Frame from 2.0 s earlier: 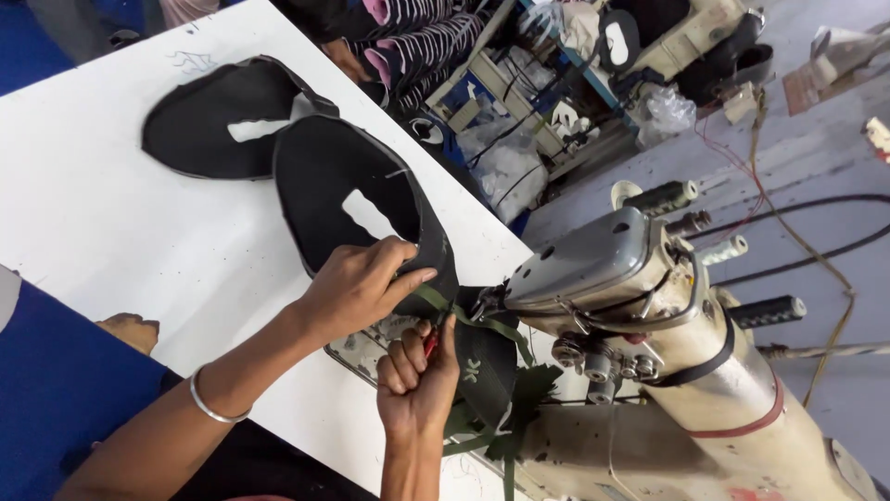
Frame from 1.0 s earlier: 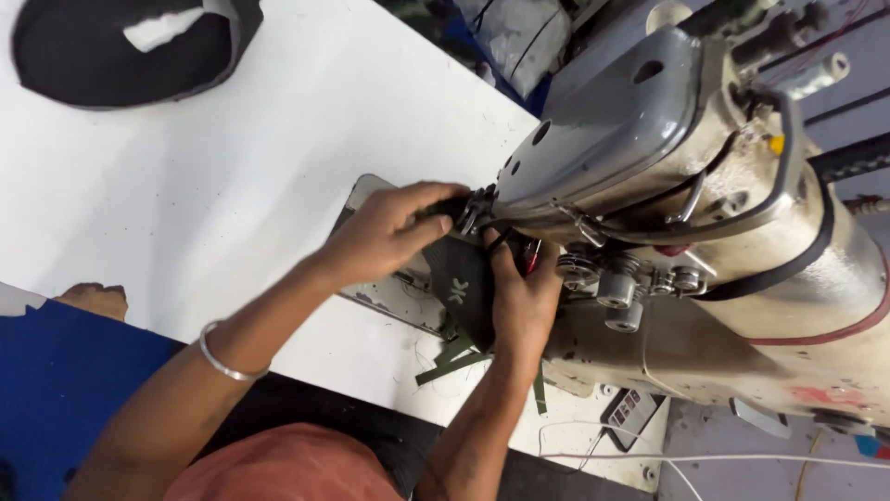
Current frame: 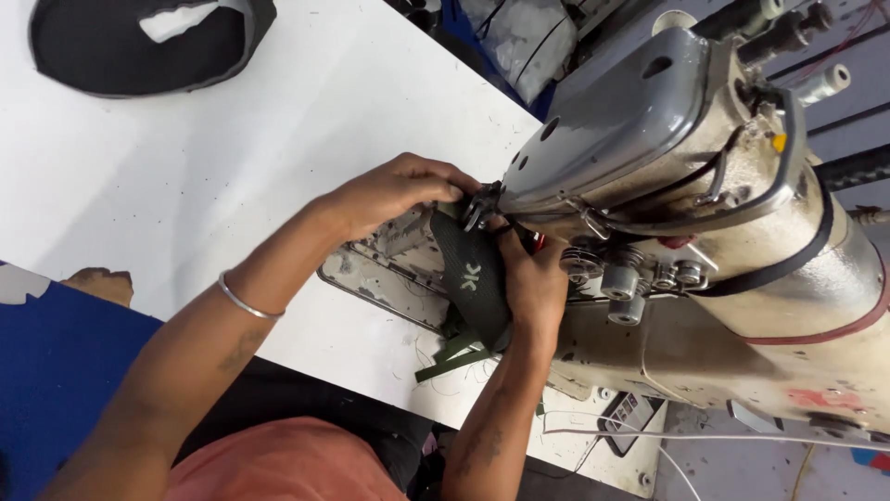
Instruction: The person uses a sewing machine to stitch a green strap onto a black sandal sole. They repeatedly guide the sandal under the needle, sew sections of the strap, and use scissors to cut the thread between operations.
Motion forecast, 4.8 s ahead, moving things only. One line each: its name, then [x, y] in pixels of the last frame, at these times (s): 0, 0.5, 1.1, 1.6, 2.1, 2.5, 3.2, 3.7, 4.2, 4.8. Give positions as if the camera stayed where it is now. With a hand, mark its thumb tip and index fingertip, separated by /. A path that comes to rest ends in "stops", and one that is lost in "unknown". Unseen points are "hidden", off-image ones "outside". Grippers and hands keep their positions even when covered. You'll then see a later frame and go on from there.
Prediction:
black shoe upper: [473, 273] [463, 170] [455, 152] [460, 167] stops
black shoe upper: [147, 39] [147, 39] [147, 39] [161, 79] [309, 305] [291, 351] [341, 410] [354, 416] [370, 391] [390, 313]
red thread snips: [537, 242] [513, 284] hidden hidden [535, 241] [618, 381] [470, 368] [473, 368] [483, 352] [514, 265]
green strap: hidden hidden hidden hidden hidden [562, 350] [366, 429] [373, 431] [385, 410] [420, 312]
left hand: [456, 205]/[480, 195] [451, 250]/[460, 214] [449, 231]/[461, 196] [201, 158]/[168, 138] [301, 208]/[281, 170] [328, 292]/[338, 274] [371, 394]/[388, 367] [381, 381]/[383, 364] [403, 351]/[406, 329] [445, 254]/[443, 242]
right hand: [503, 221]/[528, 225] [490, 250]/[517, 235] [679, 395]/[704, 406] [532, 271]/[533, 271] [531, 251]/[541, 252] [568, 356]/[572, 361] [412, 379]/[426, 344] [412, 371]/[425, 372] [429, 347]/[440, 352] [458, 253]/[488, 255]

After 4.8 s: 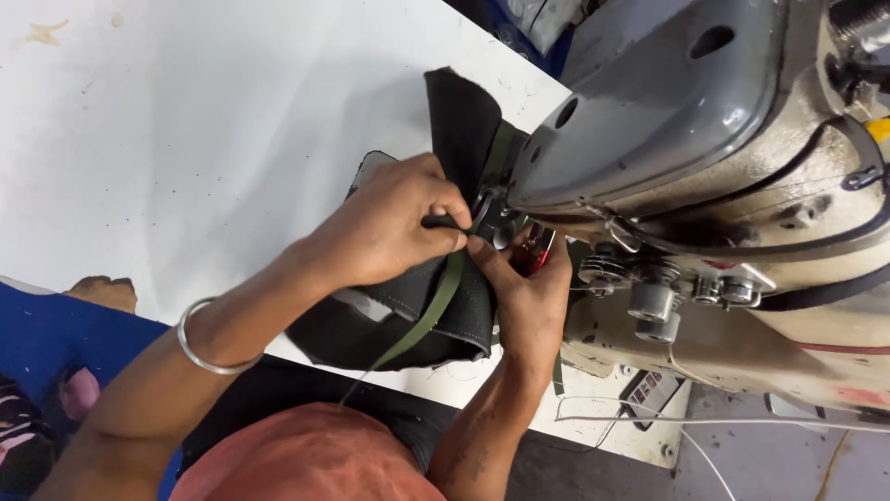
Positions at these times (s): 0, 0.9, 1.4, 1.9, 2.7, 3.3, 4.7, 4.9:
black shoe upper: [470, 128] [470, 128] [470, 128] [470, 128] [470, 128] [470, 128] [310, 123] [260, 96]
black shoe upper: [403, 306] [410, 321] [418, 305] [427, 272] [410, 321] [388, 306] [497, 267] [497, 267]
red thread snips: [540, 250] hidden hidden hidden [517, 305] [505, 317] [519, 392] [421, 282]
green strap: [435, 306] [445, 298] [465, 244] [457, 281] [475, 297] [451, 253] [543, 224] [543, 224]
left hand: [461, 242]/[459, 228] [472, 241]/[459, 217] [417, 323]/[452, 314] [445, 336]/[461, 305] [456, 325]/[467, 298] [407, 387]/[429, 356] [330, 119]/[276, 49] [343, 133]/[315, 77]
right hand: [476, 239]/[509, 240] [727, 409]/[776, 421] [478, 316]/[490, 258] [493, 318]/[499, 249] [506, 304]/[503, 236] [453, 279]/[495, 263] [575, 363]/[510, 345] [459, 273]/[392, 300]

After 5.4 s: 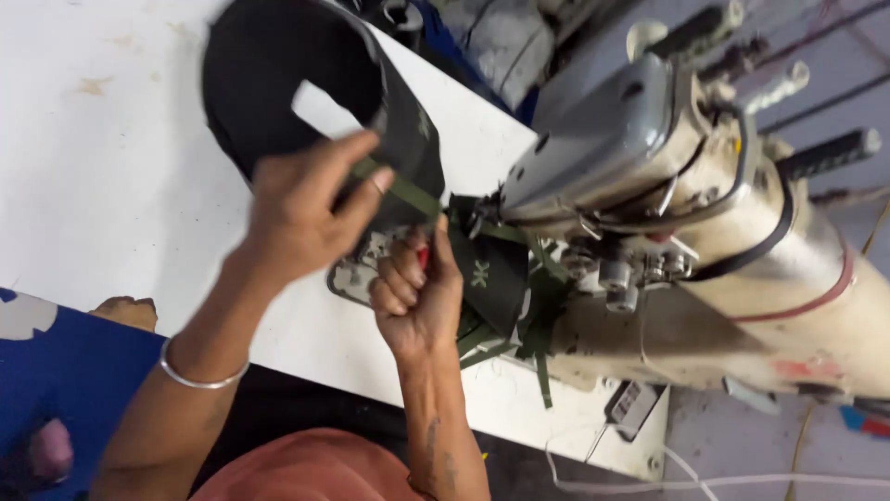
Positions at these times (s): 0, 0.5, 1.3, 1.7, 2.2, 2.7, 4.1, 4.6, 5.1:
black shoe upper: [327, 111] [308, 127] [308, 127] [308, 127] [308, 127] [232, 130] hidden hidden hidden
black shoe upper: [489, 276] [484, 272] [456, 185] [450, 181] [440, 176] [461, 177] stops
black shoe upper: hidden hidden hidden hidden hidden hidden [435, 353] [453, 289] [444, 286]
red thread snips: [424, 253] [533, 331] [523, 267] [703, 404] [631, 408] [516, 332] hidden [519, 325] [519, 325]
green strap: [528, 244] [528, 244] [483, 183] [477, 190] [466, 185] [483, 185] stops
left hand: [386, 179]/[373, 146] [455, 182]/[446, 149] [455, 242]/[459, 211] [452, 238]/[458, 202] [429, 243]/[431, 193] [296, 160]/[287, 168] [447, 303]/[437, 275] [457, 262]/[453, 246] [460, 254]/[452, 240]
right hand: [450, 229]/[425, 255] [507, 313]/[547, 281] [488, 246]/[528, 235] [683, 344]/[735, 361] [624, 361]/[640, 365] [497, 340]/[522, 328] [470, 319]/[479, 305] [484, 257]/[506, 255] [485, 249]/[493, 252]

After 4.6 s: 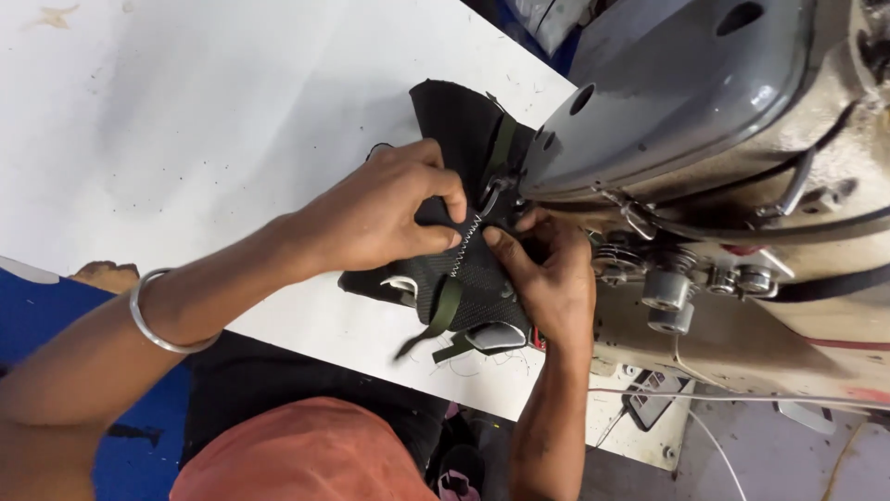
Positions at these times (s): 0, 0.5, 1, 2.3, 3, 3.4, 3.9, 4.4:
black shoe upper: [470, 132] [470, 132] [470, 132] [470, 132] [478, 122] [486, 116] [466, 126] [420, 201]
black shoe upper: [452, 271] [442, 266] [451, 246] [451, 227] [451, 229] [457, 226] [439, 225] [456, 244]
green strap: [501, 143] [501, 143] [501, 143] [501, 143] [492, 128] [495, 130] [472, 141] [465, 140]
left hand: [454, 244]/[451, 223] [459, 234]/[450, 214] [447, 288]/[466, 276] [448, 273]/[453, 255] [451, 290]/[453, 266] [449, 277]/[459, 260] [445, 281]/[451, 264] [462, 161]/[455, 156]
right hand: [491, 236]/[519, 234] [493, 224]/[504, 228] [500, 221]/[510, 220] [513, 194]/[518, 183] [496, 200]/[511, 162] [516, 182]/[521, 158] [549, 262]/[548, 257] [524, 279]/[507, 268]

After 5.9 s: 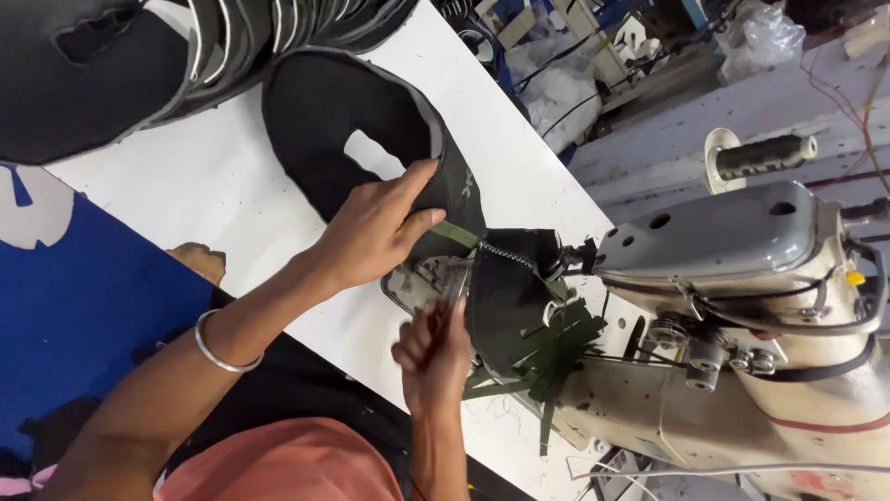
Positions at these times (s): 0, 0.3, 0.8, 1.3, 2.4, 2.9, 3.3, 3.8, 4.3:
black shoe upper: [375, 150] [389, 140] [395, 162] [430, 225] hidden hidden hidden hidden hidden
black shoe upper: [512, 295] [512, 295] [512, 295] [512, 295] [512, 295] [520, 268] stops
red thread snips: [453, 303] [463, 279] [467, 270] hidden hidden [594, 303] [594, 305] [485, 368] [471, 354]
green strap: [451, 231] [460, 226] [459, 230] [457, 298] hidden hidden hidden hidden hidden
left hand: [440, 214]/[435, 162] [445, 206]/[444, 154] [445, 210]/[440, 156] [398, 254]/[380, 167] [470, 231]/[456, 186] [550, 262]/[555, 222] stops
right hand: [465, 302]/[424, 315] [469, 287]/[429, 293] [476, 262]/[450, 274] [431, 292]/[423, 288] [508, 391]/[504, 393] [565, 282]/[572, 286] [563, 282]/[566, 279] [499, 351]/[476, 340] [496, 346]/[485, 346]

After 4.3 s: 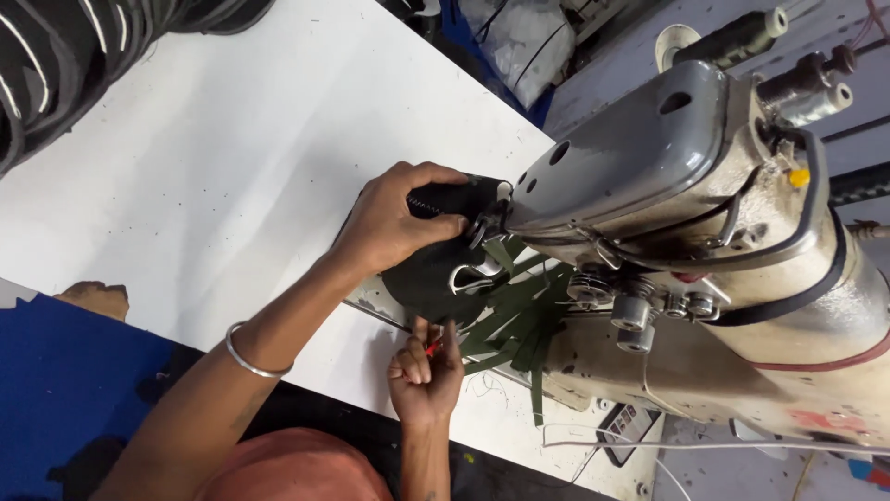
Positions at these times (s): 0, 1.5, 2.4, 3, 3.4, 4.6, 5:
black shoe upper: [442, 250] [415, 237] [461, 168] [449, 203] [395, 236] [453, 285] [452, 295]
red thread snips: [428, 342] [455, 356] stops
left hand: [459, 228]/[460, 182] [426, 291]/[436, 267] [446, 239]/[462, 207] [466, 181]/[462, 158] [397, 302]/[359, 207] [456, 370]/[470, 357] [457, 286]/[452, 276]
right hand: [456, 327]/[439, 331] [530, 278]/[553, 266] [496, 395]/[539, 343] unknown

